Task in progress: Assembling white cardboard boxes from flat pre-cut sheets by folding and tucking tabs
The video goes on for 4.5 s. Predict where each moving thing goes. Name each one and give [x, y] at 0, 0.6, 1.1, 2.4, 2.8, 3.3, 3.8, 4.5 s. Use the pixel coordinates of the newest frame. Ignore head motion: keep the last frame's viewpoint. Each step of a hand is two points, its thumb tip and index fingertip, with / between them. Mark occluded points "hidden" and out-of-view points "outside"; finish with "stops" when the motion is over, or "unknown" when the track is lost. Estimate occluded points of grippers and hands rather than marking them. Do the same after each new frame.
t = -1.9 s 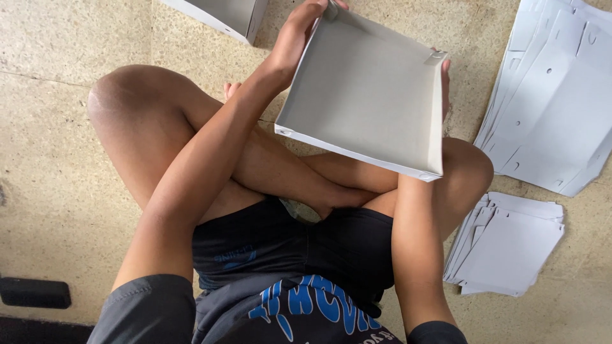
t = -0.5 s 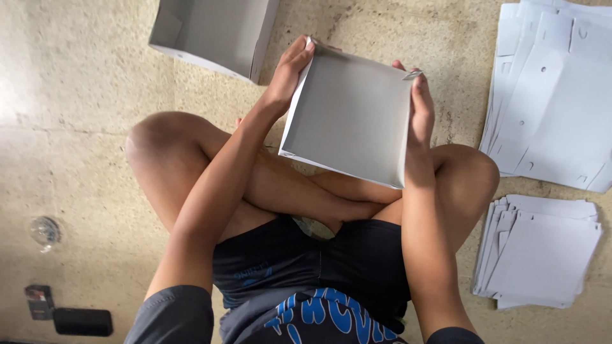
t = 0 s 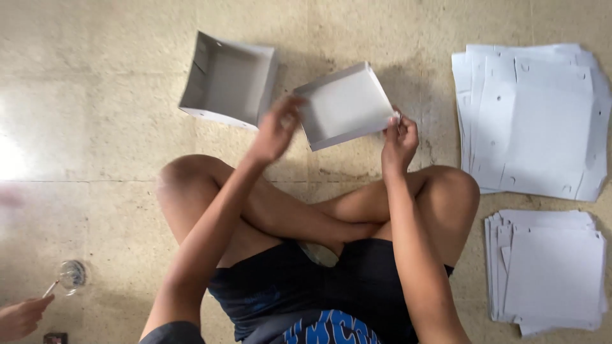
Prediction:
shallow white cardboard box lid: [344, 105] [339, 94] [349, 96] [354, 90] [352, 86] [349, 88] [346, 92] [342, 90]
left hand: [300, 115]/[305, 101] [355, 148]/[359, 130] [360, 148]/[372, 128] [340, 129]/[348, 130] [358, 135]/[358, 130] [354, 138]/[358, 128] stops
right hand: [393, 117]/[397, 115] [367, 132]/[372, 131] [367, 146]/[373, 143] [357, 137]/[377, 116] [355, 138]/[365, 121] [361, 138]/[364, 128] [362, 135]/[364, 131] [368, 132]/[362, 132]

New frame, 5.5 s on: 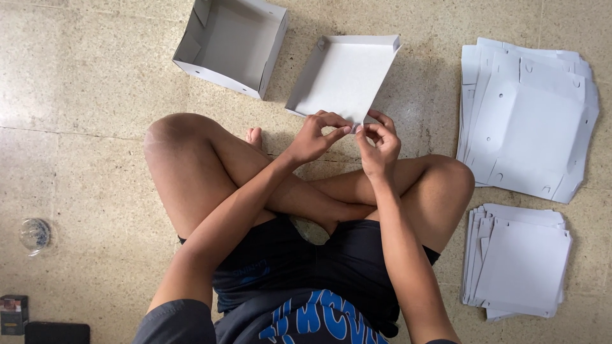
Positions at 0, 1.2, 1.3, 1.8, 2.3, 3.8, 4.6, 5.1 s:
shallow white cardboard box lid: [343, 78] [342, 78] [342, 78] [334, 71] [334, 74] [340, 102] [359, 98] [370, 89]
left hand: [348, 129]/[352, 130] [347, 135]/[349, 131] [347, 136]/[349, 132] [346, 136]/[348, 133] [342, 137]/[345, 136] [339, 167]/[341, 163] [341, 162]/[338, 162] [334, 147]/[330, 144]
right hand: [358, 129]/[360, 129] [354, 132]/[358, 131] [353, 132]/[358, 131] [348, 136]/[352, 134] [349, 136]/[353, 137] [383, 122]/[375, 126] [388, 119]/[402, 110] [385, 122]/[422, 108]

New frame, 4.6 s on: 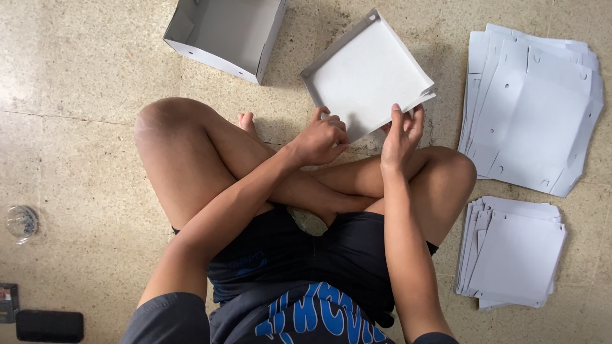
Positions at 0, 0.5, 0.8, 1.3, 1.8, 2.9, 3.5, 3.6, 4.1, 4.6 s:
shallow white cardboard box lid: [368, 78] [380, 70] [366, 64] [346, 64] [330, 61] [322, 68] [319, 71] [319, 70] [316, 70] [322, 68]
left hand: [345, 147]/[342, 147] [339, 131]/[334, 128] [366, 135]/[366, 104] [354, 124]/[359, 125] [350, 120]/[352, 119] [352, 126]/[356, 122] [351, 125]/[352, 123] [350, 124]/[351, 121] stops
right hand: [398, 103]/[414, 94] [394, 107]/[436, 92] [358, 117]/[394, 98] [347, 125]/[369, 102] [356, 125]/[359, 118] [359, 122]/[361, 119] [355, 122]/[358, 120] [354, 122]/[356, 118] [350, 126]/[357, 113] [345, 130]/[353, 110]

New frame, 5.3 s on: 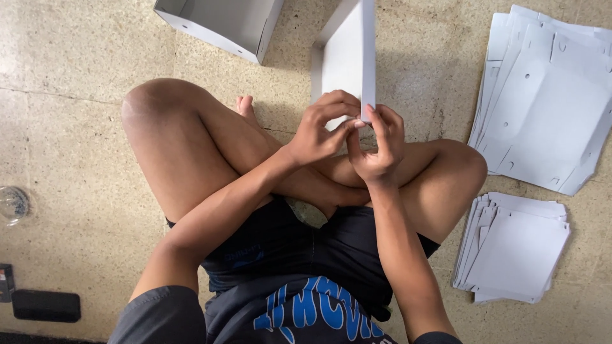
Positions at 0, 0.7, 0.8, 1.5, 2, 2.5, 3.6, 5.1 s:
shallow white cardboard box lid: [346, 59] [343, 48] [343, 48] [350, 57] [358, 54] [353, 54] [353, 52] [360, 50]
left hand: [363, 122]/[362, 122] [361, 107]/[360, 108] [361, 107]/[359, 107] [289, 93]/[296, 82] [292, 76]/[294, 79] [293, 85]/[296, 81] [293, 93]/[295, 83] [307, 91]/[301, 82]
right hand: [358, 120]/[369, 104] [359, 110]/[369, 92] [358, 108]/[370, 90] [375, 125]/[370, 123] [374, 119]/[374, 117] [372, 117]/[373, 121] [374, 117]/[378, 115] [375, 114]/[383, 107]

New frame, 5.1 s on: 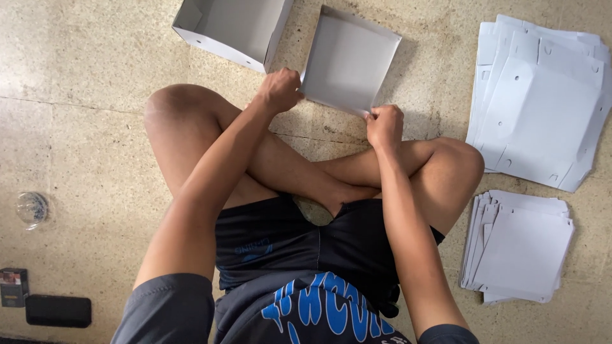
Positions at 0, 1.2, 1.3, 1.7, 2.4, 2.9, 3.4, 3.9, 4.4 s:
shallow white cardboard box lid: [349, 61] [357, 63] [354, 63] [347, 66] [349, 62] [353, 74] [367, 67] [347, 58] [351, 57]
left hand: [302, 99]/[296, 92] [303, 104]/[311, 82] [306, 105]/[311, 75] [302, 103]/[296, 91] [317, 121]/[319, 94] [312, 115]/[305, 84] [309, 84]/[305, 50] [307, 113]/[302, 94] [310, 115]/[312, 67]
right hand: [365, 116]/[372, 111] [362, 113]/[394, 90] [361, 113]/[392, 92] [354, 121]/[374, 100] [349, 128]/[350, 126] [363, 125]/[384, 111] [364, 124]/[374, 120] [363, 123]/[401, 100] [364, 118]/[410, 93]

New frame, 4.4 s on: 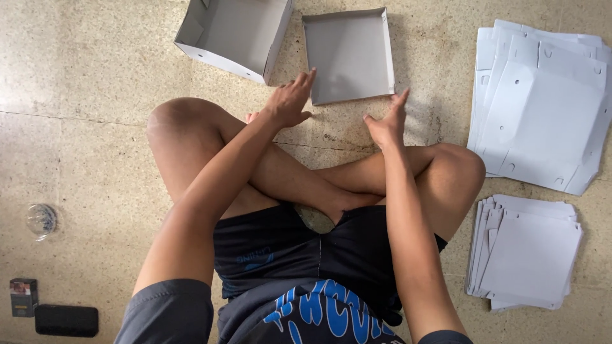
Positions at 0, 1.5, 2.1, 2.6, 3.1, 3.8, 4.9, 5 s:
shallow white cardboard box lid: [349, 55] [340, 76] [345, 66] [344, 68] [344, 56] [340, 58] [353, 68] [354, 69]
left hand: [310, 114]/[310, 66] [303, 95]/[289, 86] [301, 103]/[296, 92] [304, 105]/[296, 95] [311, 93]/[303, 56] [299, 98]/[293, 90] [288, 59]/[289, 51] [271, 58]/[266, 40]
right hand: [364, 116]/[410, 90] [377, 111]/[396, 92] [356, 112]/[373, 102] [356, 115]/[372, 108] [367, 131]/[352, 126] [357, 108]/[370, 100] [391, 97]/[382, 95] [393, 95]/[382, 95]

